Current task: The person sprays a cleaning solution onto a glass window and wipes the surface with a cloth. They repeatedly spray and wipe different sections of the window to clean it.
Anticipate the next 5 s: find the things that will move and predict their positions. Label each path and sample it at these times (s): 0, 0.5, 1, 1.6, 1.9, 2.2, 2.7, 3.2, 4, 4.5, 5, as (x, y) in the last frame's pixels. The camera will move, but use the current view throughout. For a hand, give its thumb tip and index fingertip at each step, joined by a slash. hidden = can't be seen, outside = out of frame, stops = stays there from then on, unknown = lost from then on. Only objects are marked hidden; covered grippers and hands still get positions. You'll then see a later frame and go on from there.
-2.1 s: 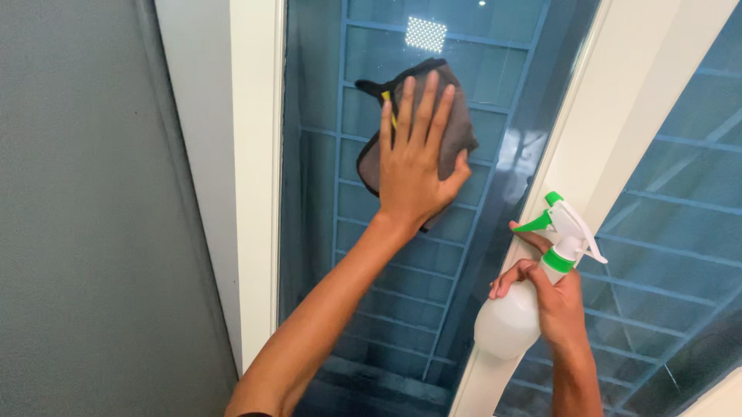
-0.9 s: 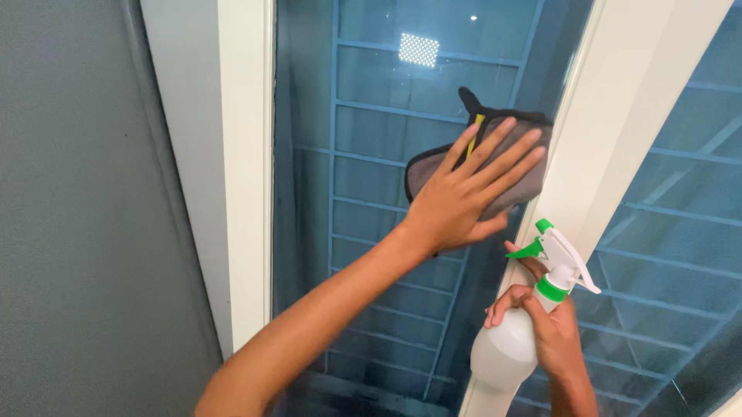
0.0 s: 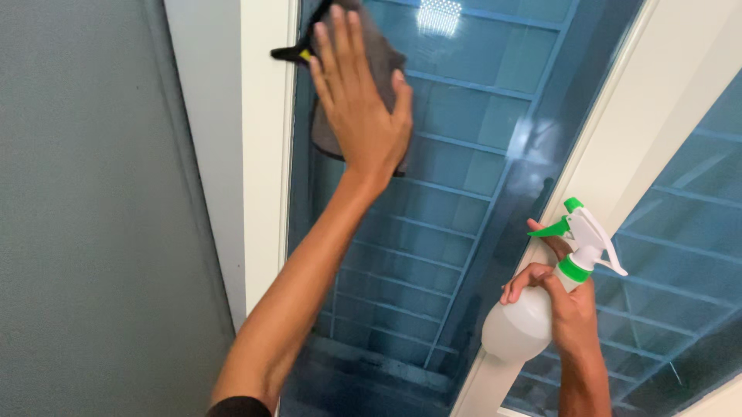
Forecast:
gray cleaning cloth with black trim: (351, 87) (494, 83) (404, 92) (369, 90) (395, 120) (380, 127) (383, 171) (339, 167) (426, 99) (409, 45) (457, 84)
white spray bottle with green trigger: (545, 294) (551, 294) (529, 267) (501, 225) (504, 231) (508, 235) (507, 240) (522, 229) (548, 223) (553, 208) (578, 228)
left hand: (400, 79)/(357, 21) (535, 125)/(559, 41) (442, 122)/(452, 42) (417, 98)/(396, 21) (433, 158)/(436, 83) (410, 166)/(424, 95) (416, 198)/(417, 137) (380, 164)/(339, 117) (468, 136)/(472, 53) (457, 87)/outside (481, 137)/(520, 51)
right hand: (537, 267)/(533, 224) (541, 265)/(536, 222) (520, 239)/(522, 189) (492, 197)/(506, 145) (493, 200)/(506, 153) (496, 204)/(506, 156) (492, 209)/(489, 167) (509, 196)/(508, 151) (535, 189)/(541, 143) (546, 172)/(555, 127) (570, 186)/(582, 143)

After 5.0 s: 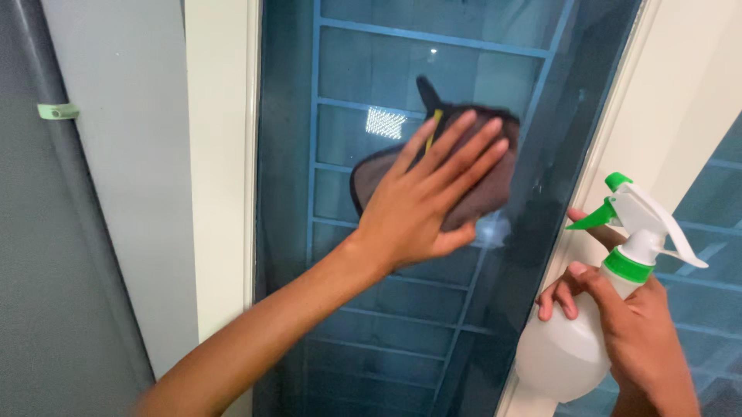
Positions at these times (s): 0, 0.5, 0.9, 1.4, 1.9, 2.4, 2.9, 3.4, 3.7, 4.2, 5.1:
gray cleaning cloth with black trim: (438, 174) (470, 244) (477, 168) (332, 132) (294, 230) (338, 198) (390, 138) (366, 104) (505, 149) (374, 82) (323, 222)
white spray bottle with green trigger: (592, 310) (609, 325) (591, 322) (542, 326) (482, 324) (489, 325) (520, 306) (568, 312) (570, 312) (538, 305) (410, 351)
left hand: (470, 223)/(502, 141) (484, 308)/(535, 230) (506, 220)/(539, 139) (379, 162)/(377, 83) (342, 247)/(323, 179) (379, 229)/(375, 151) (436, 178)/(426, 89) (420, 108)/(397, 21) (528, 195)/(576, 111) (428, 92)/outside (306, 212)/(348, 199)
right hand: (572, 265)/(568, 217) (583, 286)/(571, 240) (569, 290)/(555, 236) (519, 287)/(519, 242) (463, 282)/(471, 242) (469, 284)/(472, 243) (503, 265)/(504, 220) (547, 272)/(548, 223) (550, 271)/(547, 225) (514, 265)/(511, 221) (390, 322)/(429, 257)

